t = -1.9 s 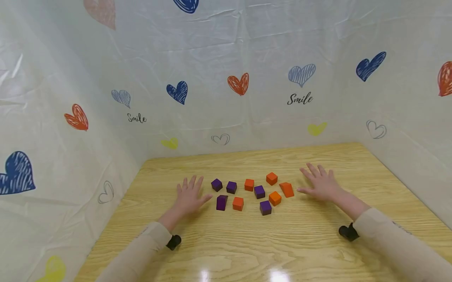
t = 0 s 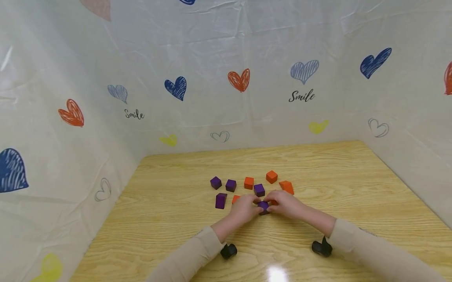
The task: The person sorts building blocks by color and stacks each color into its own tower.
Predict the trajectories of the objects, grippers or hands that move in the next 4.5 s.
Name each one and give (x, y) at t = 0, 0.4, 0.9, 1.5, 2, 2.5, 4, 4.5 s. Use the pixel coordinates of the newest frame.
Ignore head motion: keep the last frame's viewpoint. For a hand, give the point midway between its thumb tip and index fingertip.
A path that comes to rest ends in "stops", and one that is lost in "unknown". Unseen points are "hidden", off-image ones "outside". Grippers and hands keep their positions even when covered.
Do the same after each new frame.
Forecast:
purple cube block: (263, 208) (260, 206) (255, 205) stops
purple cube block: (259, 190) (259, 190) (259, 190) (259, 190) (259, 190) (259, 191) (263, 204) (263, 204)
left hand: (261, 208) (257, 208) (253, 206) stops
right hand: (264, 207) (261, 207) (256, 206) (255, 205) (256, 200) (259, 188) (263, 204) (262, 205)

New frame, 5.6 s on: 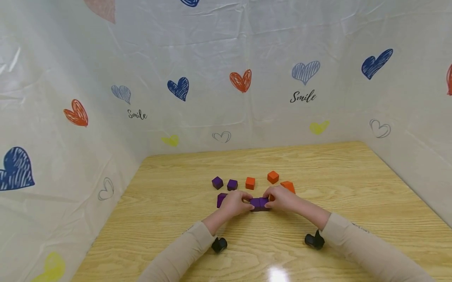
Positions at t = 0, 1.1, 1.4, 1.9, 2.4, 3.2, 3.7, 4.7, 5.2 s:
purple cube block: (218, 183) (218, 183) (218, 182) (218, 183) (224, 178) (258, 192) (263, 196) stops
left hand: (252, 205) (219, 178) (214, 181) (214, 185) (221, 180) (256, 193) (261, 198) stops

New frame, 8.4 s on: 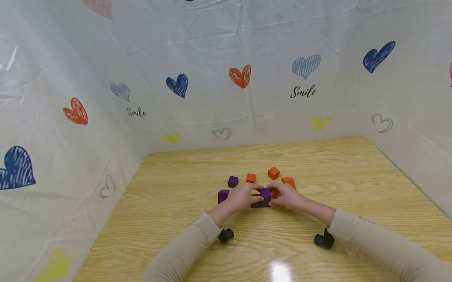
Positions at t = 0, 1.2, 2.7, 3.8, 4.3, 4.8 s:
purple cube block: (233, 182) (233, 182) (233, 182) (249, 190) (254, 194) (256, 194)
left hand: (263, 195) (263, 195) (232, 182) (249, 192) (254, 196) (255, 196)

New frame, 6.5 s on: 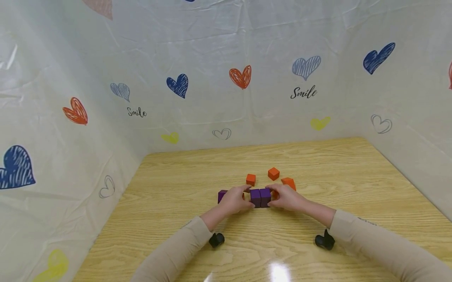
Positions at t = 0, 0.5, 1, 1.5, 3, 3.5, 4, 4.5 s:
purple triangular block: (222, 195) (222, 195) (223, 196) (223, 195) (259, 189) stops
left hand: (252, 198) (224, 182) (219, 198) (218, 202) (254, 192) (257, 193) (255, 194) (251, 197)

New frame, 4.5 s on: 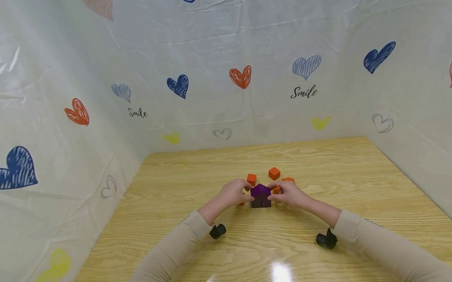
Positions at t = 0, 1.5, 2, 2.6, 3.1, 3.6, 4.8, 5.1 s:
orange cube block: (251, 179) (251, 179) (251, 179) (251, 179) (251, 178) (248, 170) (237, 204) (235, 212)
left hand: (252, 197) (238, 187) (237, 178) (249, 178) (249, 180) (247, 172) (234, 208) (233, 216)
right hand: (266, 195) (271, 185) (272, 172) (254, 175) (252, 181) (248, 171) (237, 206) (235, 215)

